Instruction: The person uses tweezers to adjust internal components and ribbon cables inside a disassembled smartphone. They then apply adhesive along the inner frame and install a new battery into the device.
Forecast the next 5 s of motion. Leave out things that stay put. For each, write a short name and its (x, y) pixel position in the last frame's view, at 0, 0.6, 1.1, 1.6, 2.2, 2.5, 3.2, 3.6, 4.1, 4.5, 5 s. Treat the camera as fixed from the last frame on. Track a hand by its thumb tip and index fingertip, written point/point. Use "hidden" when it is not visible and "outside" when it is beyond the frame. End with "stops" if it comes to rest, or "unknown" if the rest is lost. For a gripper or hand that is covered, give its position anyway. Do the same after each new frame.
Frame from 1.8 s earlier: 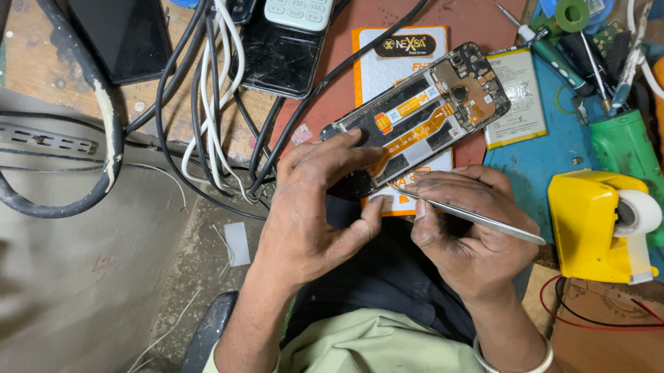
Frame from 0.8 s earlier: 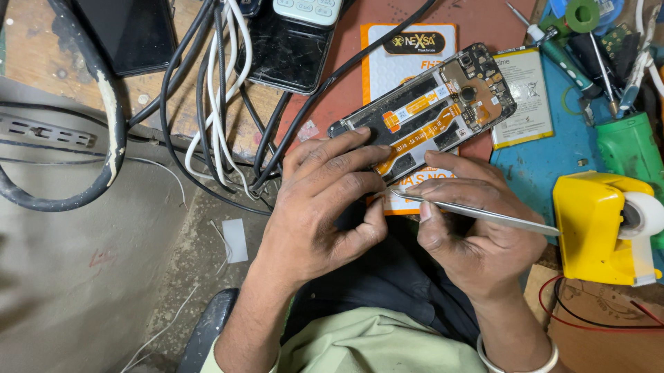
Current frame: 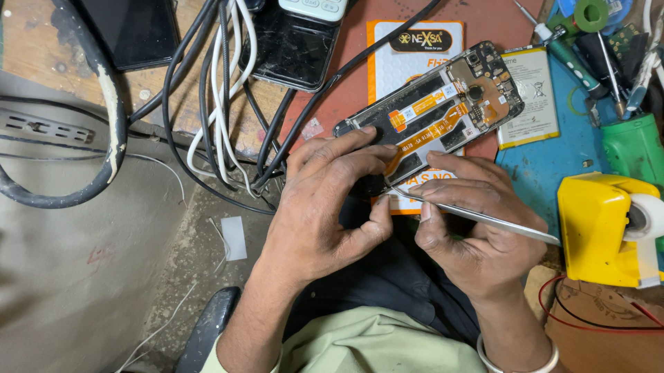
disassembled smartphone: (430, 116) (429, 119) (430, 119) (433, 124) (436, 125) (445, 127) (480, 198) (492, 210) (500, 218) (495, 224) (495, 225)
metal tweezers: (475, 216) (482, 210) (475, 214) (538, 190) (531, 157) (533, 114) stops
left hand: (383, 202)/(380, 163) (389, 199)/(368, 142) (387, 201)/(366, 138) (400, 225)/(387, 163) (415, 152)/(378, 86) (436, 159)/(386, 87) (480, 236)/(433, 163) (479, 248)/(441, 168) (472, 239)/(451, 175) (465, 244)/(453, 178) (464, 250)/(450, 185)
right hand: (421, 198)/(431, 188) (424, 196)/(437, 185) (419, 197)/(429, 188) (524, 192)/(542, 186) (504, 184)/(527, 167) (468, 174)/(499, 139) (511, 165)/(566, 103) (514, 193)/(597, 105) (505, 187)/(598, 99) (501, 195)/(589, 106) (503, 204)/(588, 114)

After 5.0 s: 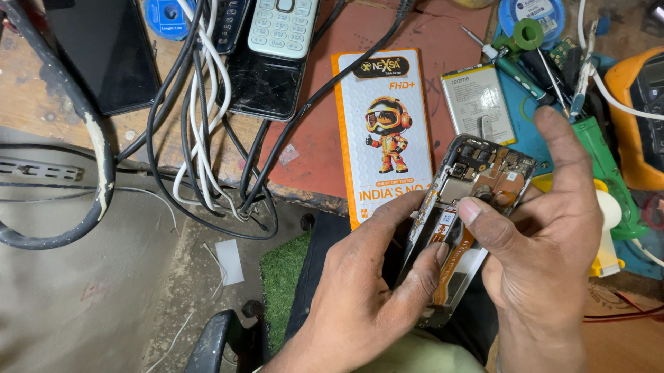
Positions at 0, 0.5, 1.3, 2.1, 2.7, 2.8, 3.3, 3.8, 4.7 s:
disassembled smartphone: (462, 230) (456, 235) (458, 236) (449, 231) stops
left hand: (436, 256)/(419, 196) (434, 269)/(415, 197) (428, 269)/(415, 193) (421, 269)/(409, 191) (420, 274)/(411, 193) (416, 274)/(409, 195) (419, 271)/(412, 194) (424, 269)/(414, 192) (420, 257)/(411, 192)
right hand: (465, 210)/(533, 123) (467, 219)/(523, 125) (456, 222)/(516, 132) (454, 223)/(479, 144) (450, 230)/(488, 143) (449, 232)/(486, 143) (450, 233)/(483, 146) (451, 232)/(495, 141) (445, 228)/(470, 162)

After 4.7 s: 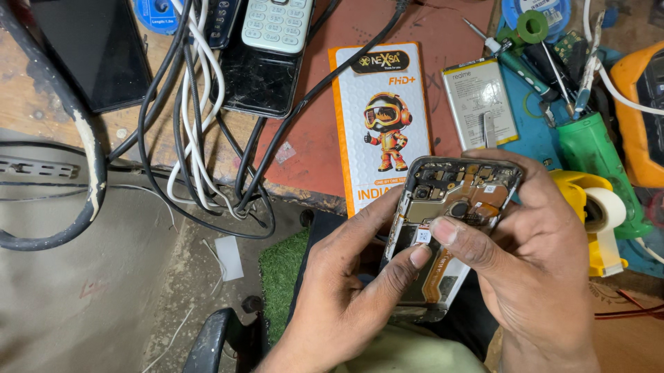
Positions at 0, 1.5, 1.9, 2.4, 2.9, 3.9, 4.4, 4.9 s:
disassembled smartphone: (447, 235) (421, 257) (416, 257) (412, 274) (413, 272) (379, 160) stops
left hand: (421, 258)/(411, 191) (403, 262)/(391, 212) (395, 262)/(391, 219) (399, 262)/(399, 211) (399, 259)/(394, 207) (367, 138)/(347, 109) stops
right hand: (447, 228)/(472, 160) (436, 251)/(439, 211) (422, 253)/(431, 203) (417, 255)/(430, 190) (431, 239)/(454, 169) outside outside unknown

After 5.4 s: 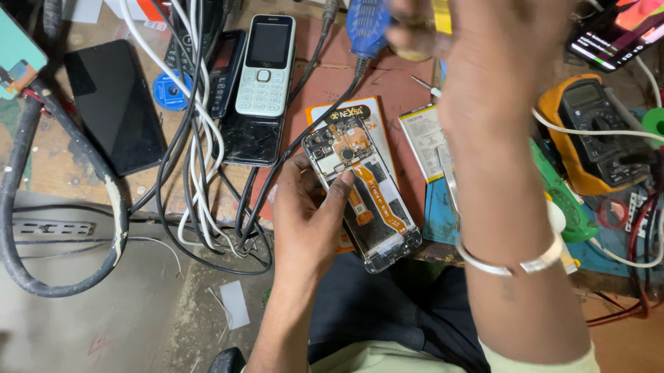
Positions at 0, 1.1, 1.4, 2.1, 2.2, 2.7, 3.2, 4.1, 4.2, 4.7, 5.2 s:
black and yellow adhesive tube: hidden (533, 195) (509, 197) (466, 193) (463, 194) (470, 205) (485, 237) (472, 245) (446, 237) (432, 239) (438, 258)

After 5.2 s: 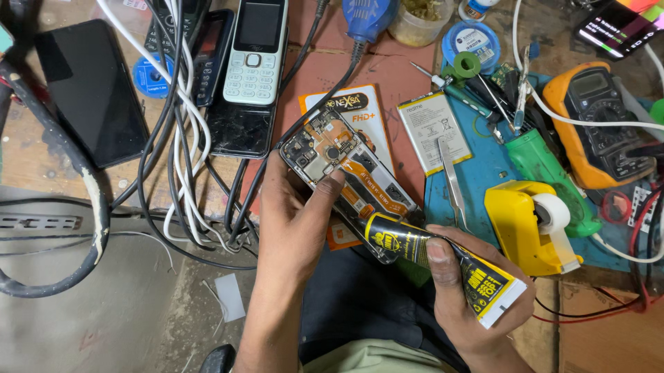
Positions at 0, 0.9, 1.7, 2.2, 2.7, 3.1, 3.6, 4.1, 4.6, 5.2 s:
black and yellow adhesive tube: (438, 256) (456, 275) (475, 263) (478, 277) (481, 274) (517, 250) (503, 235) (474, 203) (490, 225) (621, 162)
right hand: (434, 245)/(440, 231) (455, 264)/(460, 251) (471, 250)/(477, 246) (469, 268)/(477, 257) (476, 259)/(481, 255) (518, 234)/(522, 231) (495, 218)/(500, 210) (472, 185)/(478, 185) (490, 220)/(494, 202) outside/(636, 185)

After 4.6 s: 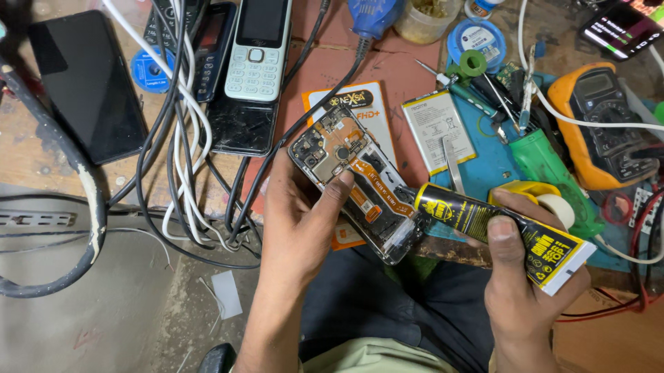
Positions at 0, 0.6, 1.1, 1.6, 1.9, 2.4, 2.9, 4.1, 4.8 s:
black and yellow adhesive tube: (495, 228) (631, 167) outside (503, 167) (454, 229) (431, 231) (523, 151) outside outside
right hand: (496, 223)/(499, 204) outside/(643, 189) outside (489, 222)/(523, 145) (453, 263)/(462, 204) (439, 265)/(440, 206) (490, 180)/(539, 134) outside (417, 150)/(461, 101)

